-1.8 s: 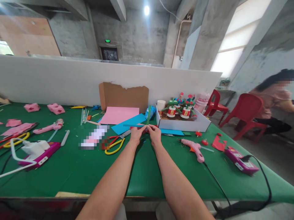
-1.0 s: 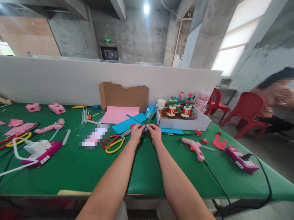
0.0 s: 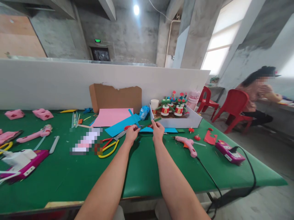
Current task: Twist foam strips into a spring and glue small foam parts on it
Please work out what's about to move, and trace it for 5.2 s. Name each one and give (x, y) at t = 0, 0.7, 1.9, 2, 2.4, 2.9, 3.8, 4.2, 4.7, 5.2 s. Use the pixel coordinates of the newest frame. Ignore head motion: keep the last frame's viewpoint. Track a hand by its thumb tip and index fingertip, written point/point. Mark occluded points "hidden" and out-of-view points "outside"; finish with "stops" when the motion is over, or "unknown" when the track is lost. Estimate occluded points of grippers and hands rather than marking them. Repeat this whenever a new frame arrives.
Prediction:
left hand: (141, 128)/(138, 131) (141, 124)/(138, 128) (142, 125)/(140, 128) (142, 125)/(140, 127) (142, 125)/(140, 127) (141, 125)/(139, 127) (142, 126)/(141, 127) (143, 125)/(142, 126) (141, 125)/(139, 126) (141, 124)/(140, 128)
right hand: (153, 118)/(152, 125) (141, 123)/(141, 124) (141, 125)/(142, 127) (140, 125)/(142, 127) (140, 125)/(141, 125) (141, 126)/(143, 126) (140, 125)/(141, 125) (142, 124)/(143, 124) (139, 125)/(140, 126) (139, 127)/(140, 126)

